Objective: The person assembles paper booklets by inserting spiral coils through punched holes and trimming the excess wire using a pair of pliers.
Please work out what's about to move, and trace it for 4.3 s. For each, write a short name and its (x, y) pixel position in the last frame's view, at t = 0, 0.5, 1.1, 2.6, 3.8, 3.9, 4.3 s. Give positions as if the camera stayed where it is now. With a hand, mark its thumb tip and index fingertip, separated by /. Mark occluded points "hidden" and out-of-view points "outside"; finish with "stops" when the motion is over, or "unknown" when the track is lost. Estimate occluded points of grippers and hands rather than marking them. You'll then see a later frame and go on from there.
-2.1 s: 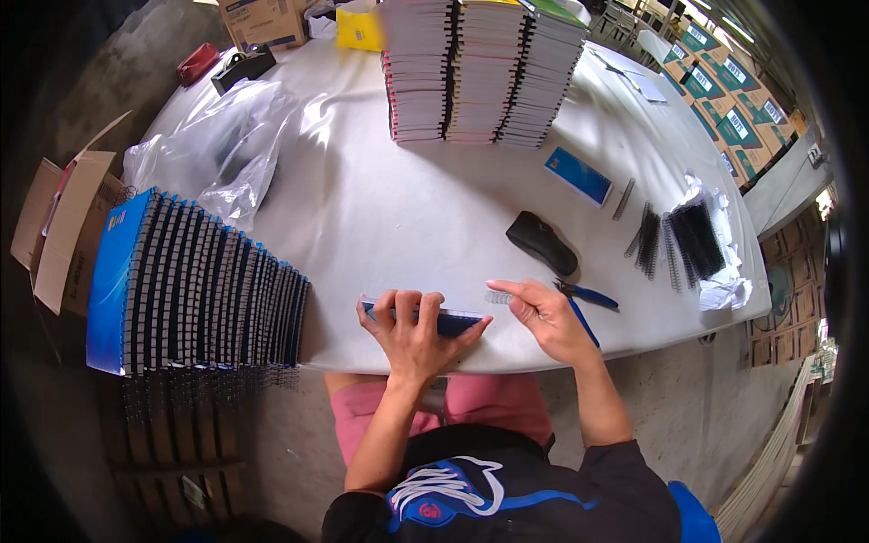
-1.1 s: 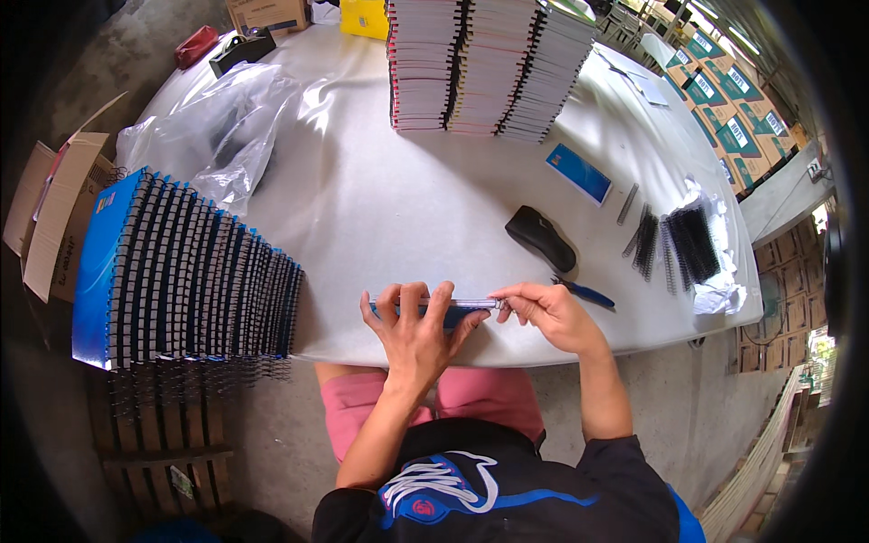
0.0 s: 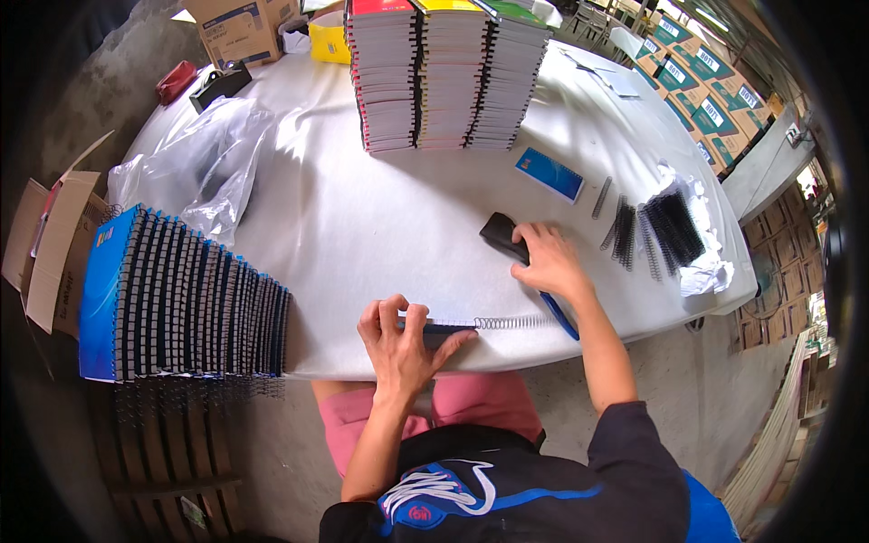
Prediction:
blue notebook: (424, 326) (422, 335) (415, 330) (422, 292) (415, 306) (426, 307) (231, 199)
black spiral coil: (511, 323) (501, 328) (487, 336) (432, 286) (405, 284) (412, 287) (164, 136)
black rubber hand tool: (511, 239) (527, 321) (505, 312) (423, 238) stops
blue-handled pliers: (558, 310) (558, 310) (558, 310) (483, 335) (553, 299) stops
left hand: (467, 333)/(422, 316) (467, 335)/(417, 326) (456, 335)/(394, 301) (422, 309)/(367, 281) (389, 317)/(292, 309) (386, 328)/(289, 317) (123, 506)/(80, 495)
right hand: (510, 257)/(519, 241) (507, 322)/(497, 317) (483, 313)/(465, 309) (479, 350)/(476, 315) (482, 300)/(493, 253) (476, 303)/(485, 253) (246, 117)/(239, 81)

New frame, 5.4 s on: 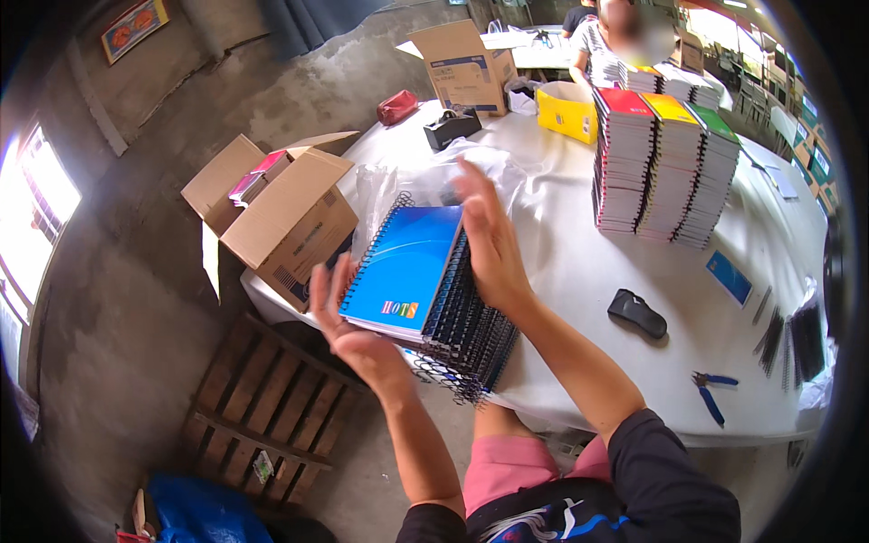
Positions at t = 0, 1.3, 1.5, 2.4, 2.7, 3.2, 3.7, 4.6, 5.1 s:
blue notebook: (403, 269) (396, 265) (396, 265) (396, 265) (397, 264) (399, 273) (385, 265) (371, 290) (371, 290)
black spiral coil: (372, 252) (366, 247) (366, 247) (366, 247) (367, 248) (355, 260) hidden hidden hidden
blue-handled pliers: (707, 390) (707, 390) (707, 390) (707, 390) (707, 390) (707, 390) (707, 390) (700, 390) (500, 429)
stack of blue spiral notebooks: (448, 315) (420, 303) (427, 306) (448, 294) (447, 303) (438, 309) (428, 311) (433, 318) (433, 318)
left hand: (326, 348)/(322, 273) (388, 318)/(410, 308) (386, 348)/(407, 331) (436, 340)/(414, 320) (431, 330)/(413, 314) (420, 330)/(410, 314) (402, 327)/(407, 311) (459, 421)/(437, 403) (450, 404)/(446, 398)
right hand: (472, 207)/(464, 180) (509, 322)/(518, 297) (523, 325)/(513, 291) (470, 384)/(537, 290) (454, 384)/(526, 297) (456, 398)/(525, 302) (479, 401)/(518, 321) (698, 399)/(712, 372) (507, 437)/(506, 411)

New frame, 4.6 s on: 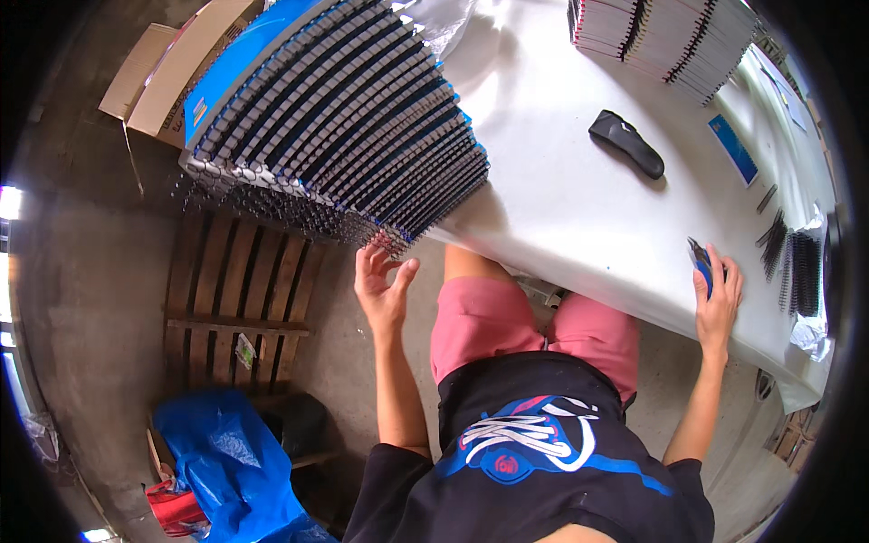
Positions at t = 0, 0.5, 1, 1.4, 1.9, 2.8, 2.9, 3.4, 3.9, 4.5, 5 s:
blue-handled pliers: (702, 263) (458, 268) (438, 255) (455, 261) (439, 251) (441, 246) (441, 246) (450, 244) (443, 242) (452, 241) (441, 238)
bunch of black wire offcuts: hidden hidden hidden (403, 250) (404, 256) (404, 250) (407, 249) (396, 243) stops
left hand: (412, 259)/(384, 237) (396, 237)/(392, 231) (389, 237)/(383, 229) (394, 246)/(395, 238) (394, 251)/(396, 240) (395, 248)/(393, 234) (396, 247)/(395, 234) (398, 244)/(392, 228) (394, 241)/(391, 230) (394, 247)/(381, 228) (386, 241)/(389, 228)
right hand: (697, 274)/(714, 248) (470, 279)/(465, 244) (448, 267)/(447, 237) (473, 274)/(476, 253) (454, 260)/(452, 235) (451, 254)/(450, 227) (450, 253)/(452, 230) (462, 245)/(461, 221) (459, 245)/(449, 225) (462, 245)/(454, 216) (453, 250)/(446, 222)

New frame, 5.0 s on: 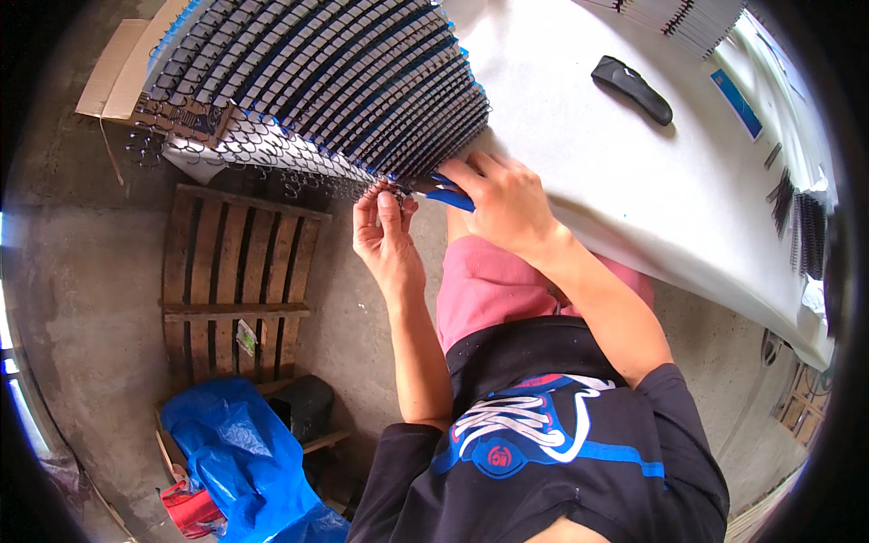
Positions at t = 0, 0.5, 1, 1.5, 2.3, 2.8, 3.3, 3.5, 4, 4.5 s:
blue-handled pliers: (443, 190) (444, 188) (444, 188) (428, 188) (425, 189) (426, 181) (424, 181) (425, 175) (422, 175) (425, 182)
bunch of black wire offcuts: (388, 195) (383, 203) (383, 201) (376, 203) (368, 200) (361, 199) (358, 191) (352, 190) (353, 190) (343, 195)
left hand: (382, 198)/(384, 185) (377, 202)/(373, 183) (372, 198)/(372, 186) (369, 196)/(366, 180) (365, 197)/(360, 184) (354, 198)/(350, 179) (356, 184)/(353, 168) (353, 188)/(348, 171) (350, 190)/(347, 171) (346, 187)/(338, 169)
right hand: (456, 205)/(446, 174) (456, 195)/(444, 160) (459, 202)/(446, 168) (439, 205)/(432, 169) (437, 200)/(428, 167) (441, 199)/(428, 152) (438, 198)/(427, 162) (438, 193)/(424, 149) (438, 195)/(423, 149) (437, 198)/(423, 159)

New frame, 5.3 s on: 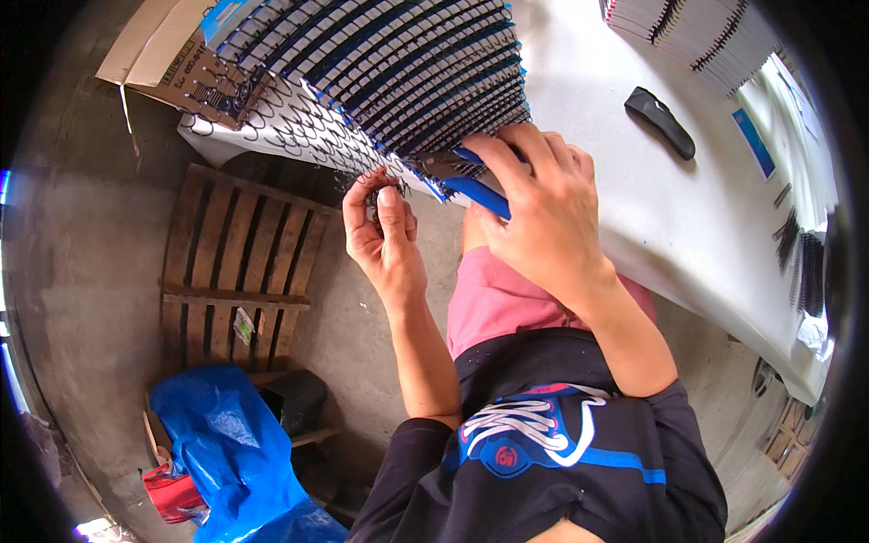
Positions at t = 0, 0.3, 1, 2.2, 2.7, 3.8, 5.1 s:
blue-handled pliers: (466, 176) (459, 181) (447, 178) (449, 173) (445, 157) (459, 152) (455, 153)
bunch of black wire offcuts: (380, 197) (383, 197) (374, 194) (375, 187) (376, 179) (368, 210) (356, 201)
left hand: (386, 191)/(378, 170) (386, 191)/(381, 170) (379, 187)/(371, 161) (357, 178)/(358, 156) (339, 170)/(355, 140) (374, 169)/(352, 167) (357, 176)/(348, 164)
right hand: (479, 202)/(468, 149) (470, 205)/(461, 159) (462, 200)/(455, 151) (471, 189)/(454, 147) (467, 184)/(449, 122) (470, 180)/(459, 114) (465, 173)/(452, 124)

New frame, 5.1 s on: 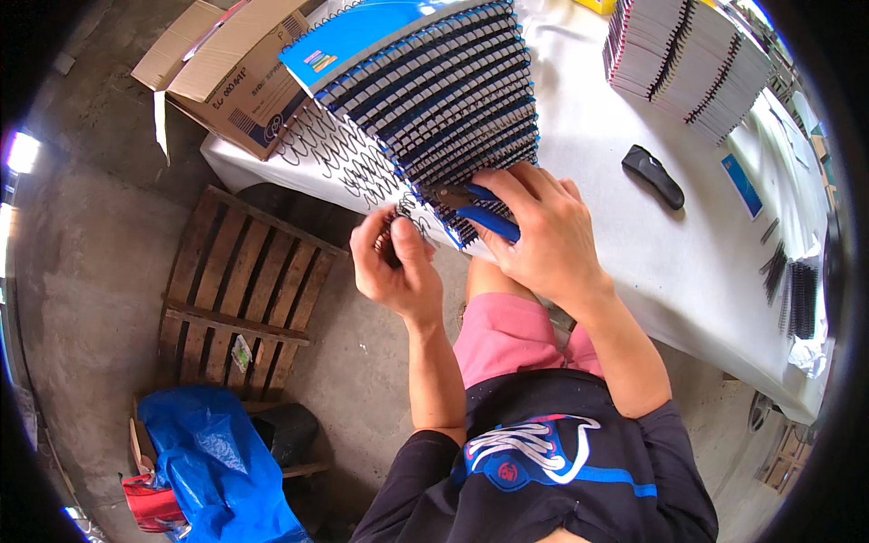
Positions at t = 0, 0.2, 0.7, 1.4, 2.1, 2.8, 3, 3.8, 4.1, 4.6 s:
blue-handled pliers: (478, 206) (475, 208) (481, 206) (461, 205) (613, 256) (638, 239) (618, 101) (534, 10) (573, 28) (599, 19)
bunch of black wire offcuts: (391, 242) (364, 277) (376, 253) (390, 229) (369, 109) (358, 40) (351, 41) (329, 41) (460, 38) hidden
clear plastic bag: hidden hidden hidden hidden (432, 30) (432, 30) (432, 30) (448, 36) (473, 38) (469, 25)
left hand: (394, 219)/(385, 208) (353, 254)/(337, 240) (346, 240)/(349, 199) (376, 213)/(369, 194) (375, 77)/(375, 76) (360, 35)/(357, 36) (358, 29)/(354, 32) (317, 34)/(326, 28) (461, 30)/(455, 35) (434, 20)/(446, 22)
right hand: (484, 224)/(478, 182) (484, 224)/(476, 181) (489, 231)/(484, 172) (470, 222)/(469, 185) (600, 266)/(611, 237) (616, 243)/(628, 218) (586, 93)/(595, 64) (522, 26)/(524, 17) (556, 40)/(558, 30) (581, 31)/(586, 19)

